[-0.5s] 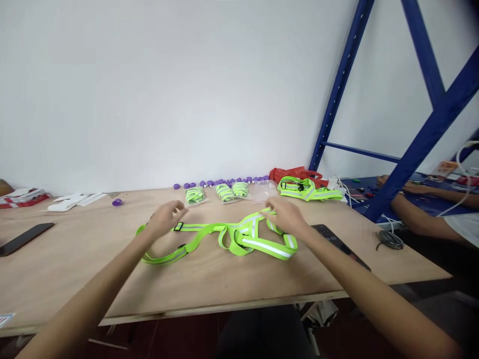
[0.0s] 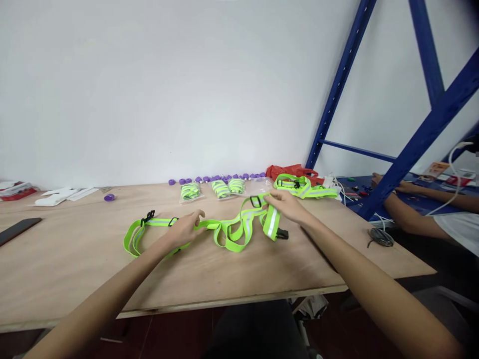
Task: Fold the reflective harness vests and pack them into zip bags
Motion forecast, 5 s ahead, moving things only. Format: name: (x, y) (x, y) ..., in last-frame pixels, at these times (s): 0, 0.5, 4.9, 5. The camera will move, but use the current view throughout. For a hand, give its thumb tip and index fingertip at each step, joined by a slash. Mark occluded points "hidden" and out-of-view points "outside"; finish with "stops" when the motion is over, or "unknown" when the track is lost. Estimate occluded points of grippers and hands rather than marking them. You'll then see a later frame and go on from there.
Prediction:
neon green reflective harness vest: (219, 228) (223, 224) (218, 242) (217, 240)
left hand: (206, 229)/(205, 222) (191, 217)/(186, 216) (149, 252)/(150, 250) (148, 255)/(145, 254)
right hand: (266, 198)/(265, 206) (289, 191)/(284, 193) (244, 228)/(245, 223) unknown

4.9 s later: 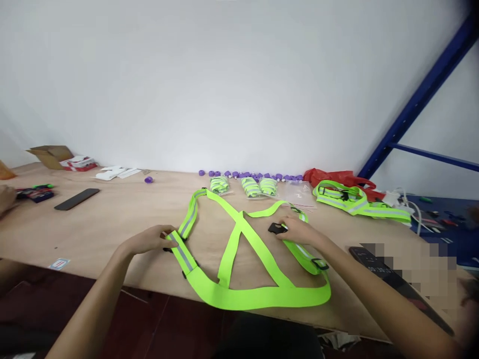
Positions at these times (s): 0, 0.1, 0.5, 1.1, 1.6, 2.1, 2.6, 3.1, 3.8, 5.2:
neon green reflective harness vest: (247, 244) (247, 243) (248, 236) (250, 220) (253, 220) (257, 228) (260, 239) (259, 240) (260, 242) (263, 256)
left hand: (182, 241)/(181, 238) (180, 243)/(177, 240) (170, 224)/(172, 224) (134, 222)/(140, 220) (125, 223)/(139, 216) (160, 205)/(166, 196) (262, 264)/(259, 238) (265, 270)/(263, 244) (220, 272)/(228, 247) (276, 344)/(293, 299)

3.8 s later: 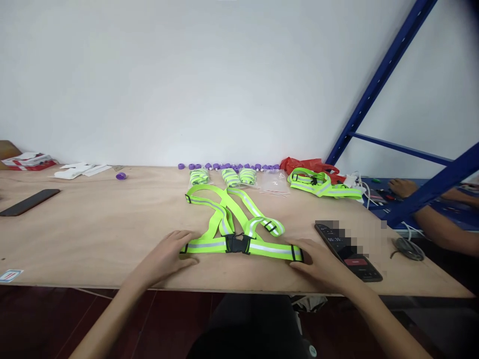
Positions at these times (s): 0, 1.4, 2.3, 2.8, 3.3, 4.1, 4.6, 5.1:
neon green reflective harness vest: (237, 227) (240, 240) (240, 242) (243, 242) (241, 241) (246, 240) (248, 242) (250, 244)
left hand: (198, 258)/(205, 235) (250, 313)/(264, 273) (250, 305)/(265, 277) (249, 305)/(265, 275) (256, 310)/(266, 273) (261, 317)/(269, 278) (266, 316)/(271, 281) (265, 313)/(271, 281)
right hand: (291, 261)/(281, 239) (266, 191)/(268, 193) (274, 232)/(273, 235) (286, 199)/(283, 191) (260, 193)/(262, 182) (259, 159)/(257, 159) (258, 190)/(257, 179) (257, 197)/(253, 198)

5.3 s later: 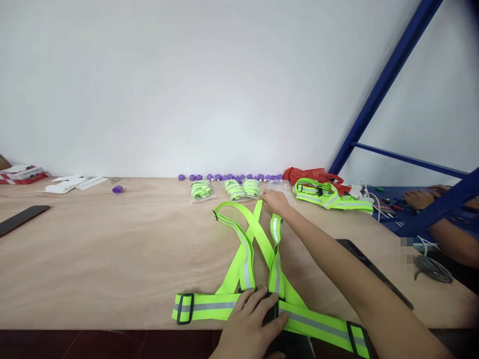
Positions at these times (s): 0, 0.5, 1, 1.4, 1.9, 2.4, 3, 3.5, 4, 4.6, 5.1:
left hand: outside/(287, 313) (286, 358)/(288, 312) outside/(289, 318) (293, 358)/(287, 310) outside/(289, 308) (323, 317)/(297, 274) (327, 314)/(297, 271) (304, 353)/(300, 315) outside/(307, 306) (202, 315)/(213, 293) (201, 328)/(219, 304)
right hand: (260, 202)/(261, 201) (261, 197)/(269, 202) (264, 218)/(272, 217) (269, 194)/(272, 202) (274, 208)/(270, 213) (268, 204)/(270, 196) (264, 186)/(261, 183) (217, 222)/(212, 206) (236, 198)/(238, 193) (284, 305)/(277, 284) (285, 275)/(278, 259)

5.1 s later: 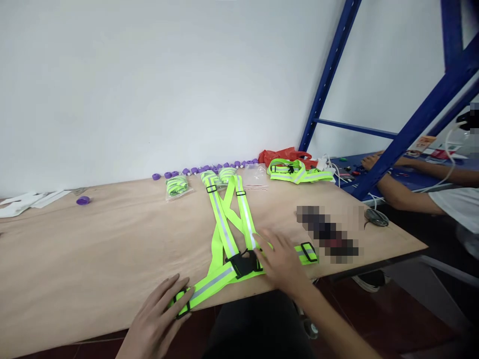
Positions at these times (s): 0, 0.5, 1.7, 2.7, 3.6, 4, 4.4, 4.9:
neon green reflective harness vest: (235, 237) (236, 239) (236, 238) (243, 230) (246, 234) (244, 238) (239, 236) (236, 230)
left hand: (184, 312)/(197, 287) (184, 300)/(191, 273) (197, 258)/(190, 250) (295, 264)/(280, 246) (291, 281)/(282, 263) (280, 295)/(276, 261) (275, 299)/(267, 270) (267, 318)/(273, 315)
right hand: (257, 248)/(251, 236) (227, 294)/(223, 278) (236, 297)/(228, 269) (243, 304)/(235, 285) (318, 271)/(307, 249) (314, 264)/(304, 247) (268, 264)/(264, 240) (215, 294)/(212, 275)

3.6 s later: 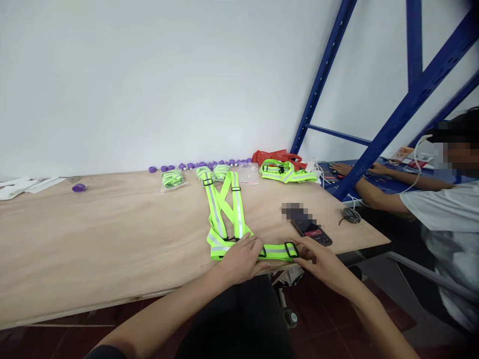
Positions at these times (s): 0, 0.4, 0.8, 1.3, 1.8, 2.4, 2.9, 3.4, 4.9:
neon green reflective harness vest: (234, 224) (232, 227) (227, 223) (224, 219) (225, 217) (229, 223) stops
left hand: (270, 265)/(263, 249) (260, 276)/(258, 247) (254, 279)/(250, 255) (245, 291)/(250, 289) (211, 261)/(218, 260) (212, 257)/(217, 253) (220, 250)/(224, 239) (219, 255)/(229, 242) (230, 237)/(233, 242)
right hand: (293, 257)/(287, 239) (289, 247)/(283, 235) (247, 243)/(247, 226) (202, 274)/(200, 258) (218, 246)/(210, 244) (226, 261)/(219, 246) (228, 247)/(221, 235) (229, 251)/(227, 241) (246, 247)/(234, 236)

